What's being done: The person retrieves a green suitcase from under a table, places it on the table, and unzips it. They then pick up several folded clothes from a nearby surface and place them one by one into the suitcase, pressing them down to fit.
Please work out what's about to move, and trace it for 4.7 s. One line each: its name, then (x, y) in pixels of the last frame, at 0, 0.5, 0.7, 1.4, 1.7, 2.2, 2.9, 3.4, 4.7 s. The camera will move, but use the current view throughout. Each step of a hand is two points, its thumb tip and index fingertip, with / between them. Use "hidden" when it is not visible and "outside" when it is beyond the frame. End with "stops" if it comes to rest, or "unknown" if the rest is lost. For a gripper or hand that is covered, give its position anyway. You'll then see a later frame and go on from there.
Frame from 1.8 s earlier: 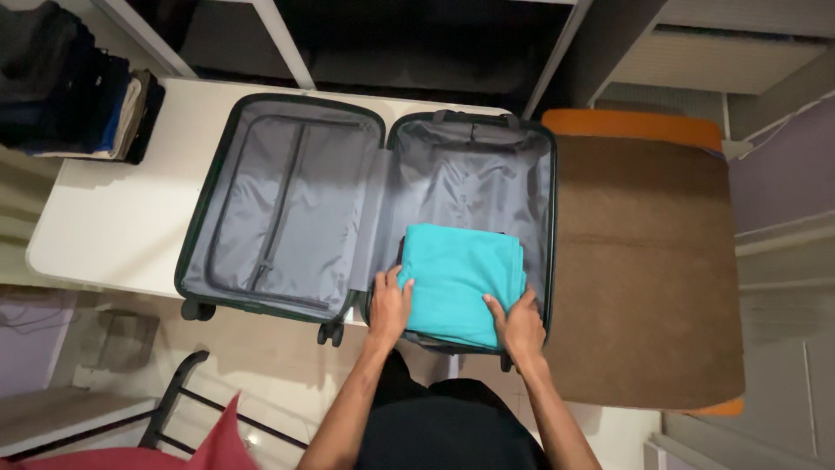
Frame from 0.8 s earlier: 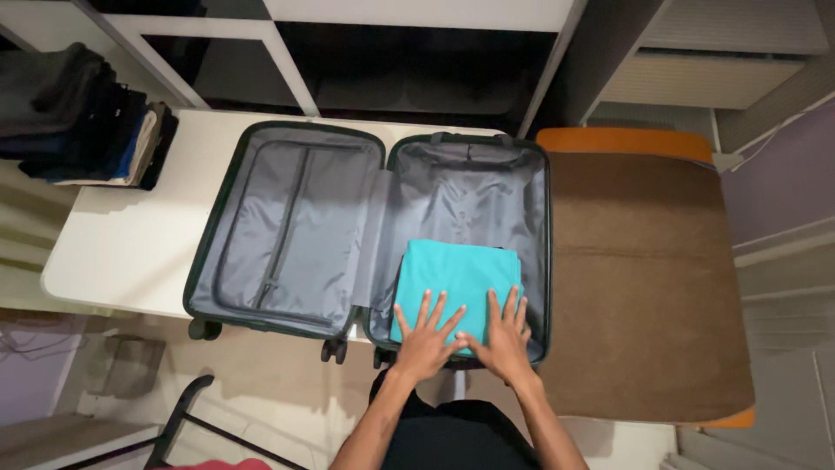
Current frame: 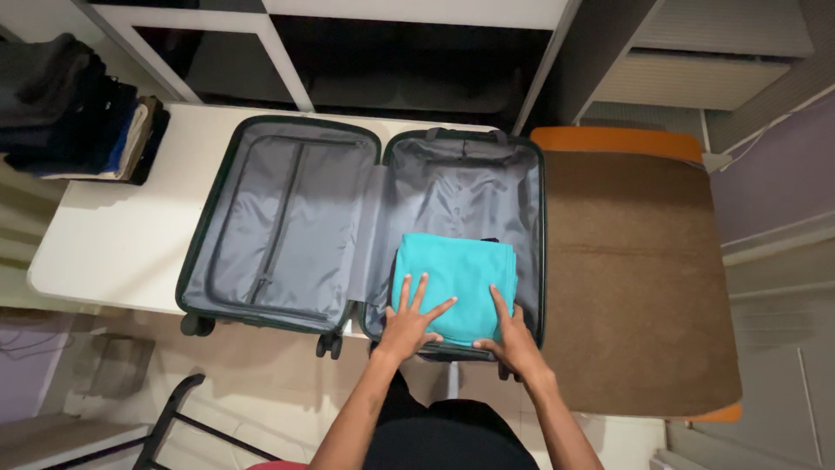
dark gray shirt with green logo: (42, 78) (42, 78) (42, 78) (42, 78) (42, 78) (42, 78) (42, 78) (42, 78) (68, 106)
left hand: (440, 345)/(456, 299) (450, 299)/(437, 273) (453, 276)/(445, 239) (436, 309)/(422, 276) (345, 301)/(348, 286) (64, 352)/(72, 331) outside outside outside
right hand: (474, 349)/(494, 286) (463, 301)/(495, 261) (457, 270)/(471, 243) (452, 295)/(477, 267) (360, 302)/(389, 279) (131, 305)/(147, 297) (37, 241)/(51, 255) outside outside

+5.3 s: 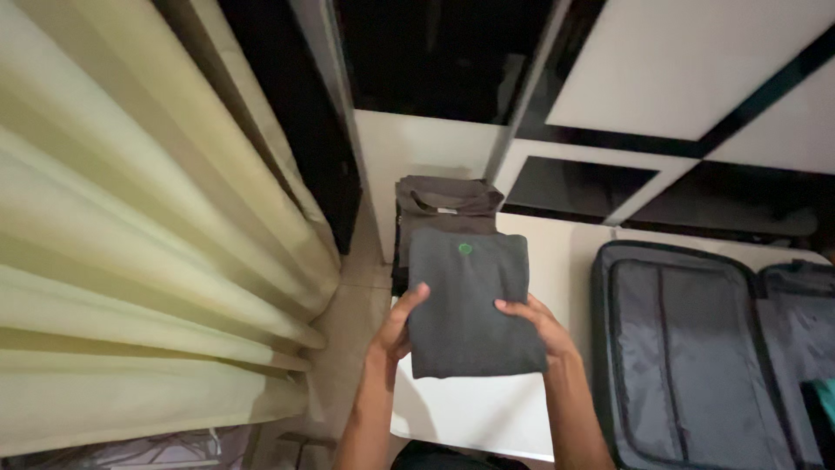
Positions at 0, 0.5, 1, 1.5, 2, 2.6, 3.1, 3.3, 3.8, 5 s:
dark gray shirt with green logo: (472, 303) (563, 372) outside outside outside outside (834, 362) outside outside outside
left hand: (418, 288)/(445, 283) (550, 404)/(549, 348) outside outside outside outside (825, 383)/(815, 339) outside (812, 331)/(810, 306) outside
right hand: (501, 305)/(500, 291) (622, 395)/(607, 372) outside outside outside outside outside outside outside outside

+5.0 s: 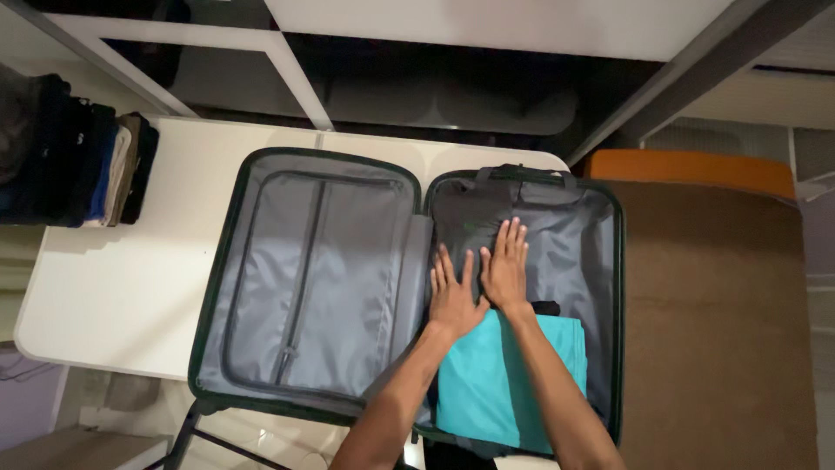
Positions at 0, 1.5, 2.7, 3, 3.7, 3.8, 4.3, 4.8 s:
left hand: (486, 298)/(468, 252) (475, 291)/(474, 257) (199, 384)/(212, 403) (78, 432)/(91, 418) outside outside outside outside
right hand: (483, 250)/(508, 223) (503, 311)/(501, 305) (252, 367)/(278, 373) (135, 402)/(146, 386) outside/(0, 308) outside outside outside

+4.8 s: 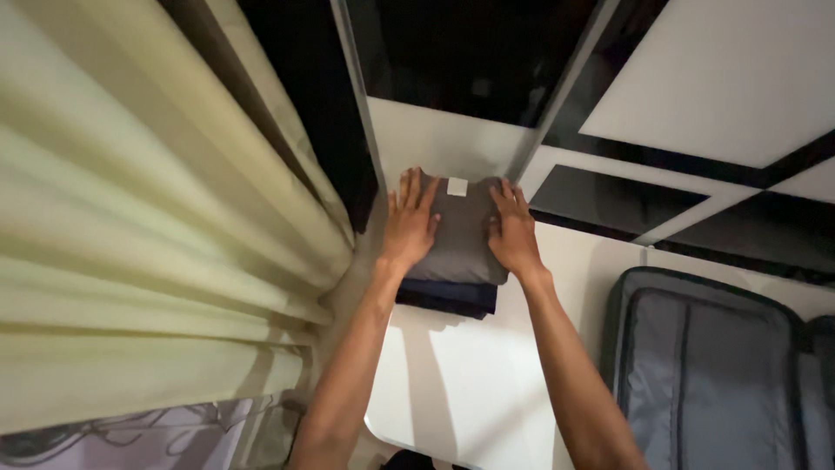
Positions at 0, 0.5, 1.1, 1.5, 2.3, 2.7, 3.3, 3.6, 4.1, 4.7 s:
gray-brown shirt with white tag: (457, 228) (464, 232) (463, 267) (461, 269) (471, 401) stops
left hand: (435, 214)/(433, 178) (439, 234)/(416, 234) (419, 272)/(405, 270) (420, 287)/(399, 279) (441, 403)/(429, 394) (446, 367)/(439, 352) (443, 361)/(442, 359) (460, 370)/(451, 346) (445, 354)/(444, 345) (428, 408)/(422, 409)
right hand: (497, 220)/(494, 188) (490, 249)/(508, 261) (502, 284)/(507, 287) (495, 291)/(505, 295) (514, 402)/(524, 399) (509, 391)/(523, 381) (520, 398)/(517, 402) (511, 388)/(523, 387) (518, 383)/(520, 380) (496, 428)/(500, 438)

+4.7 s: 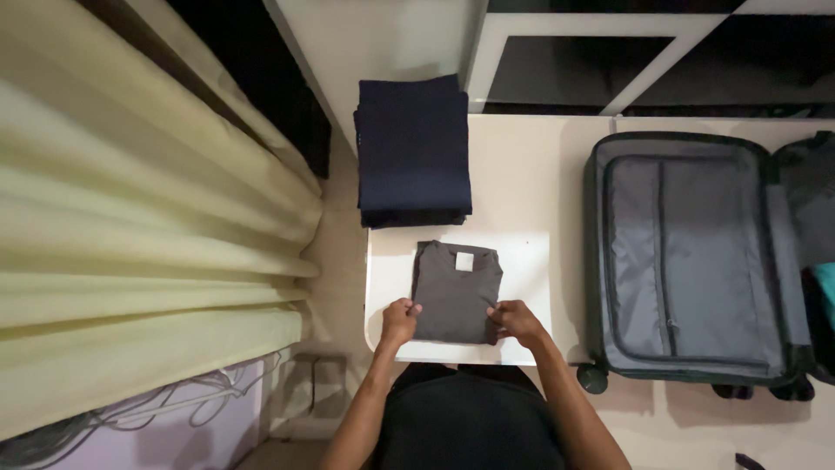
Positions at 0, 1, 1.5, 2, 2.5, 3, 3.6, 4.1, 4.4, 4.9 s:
gray-brown shirt with white tag: (457, 292) (514, 312) (739, 399) outside outside outside outside outside outside outside
left hand: (419, 307)/(415, 309) (489, 294)/(472, 285) (749, 372)/(698, 341) outside outside outside outside outside outside outside
right hand: (486, 307)/(492, 314) (553, 316)/(539, 311) (816, 430)/(770, 406) outside outside outside outside outside outside outside

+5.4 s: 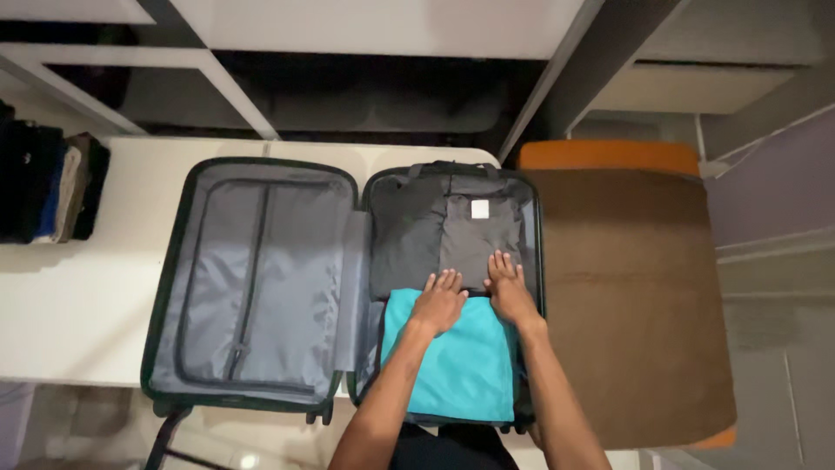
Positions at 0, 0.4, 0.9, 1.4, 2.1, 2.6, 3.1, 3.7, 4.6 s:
folded navy garment: outside outside outside outside outside outside outside outside (22, 244)
left hand: (467, 294)/(458, 274) (440, 326)/(436, 291) (424, 357)/(420, 324) (387, 396)/(401, 381) outside outside outside outside outside
right hand: (489, 282)/(492, 257) (470, 326)/(487, 296) (456, 347)/(474, 318) (422, 394)/(414, 376) outside/(51, 467) outside outside outside outside

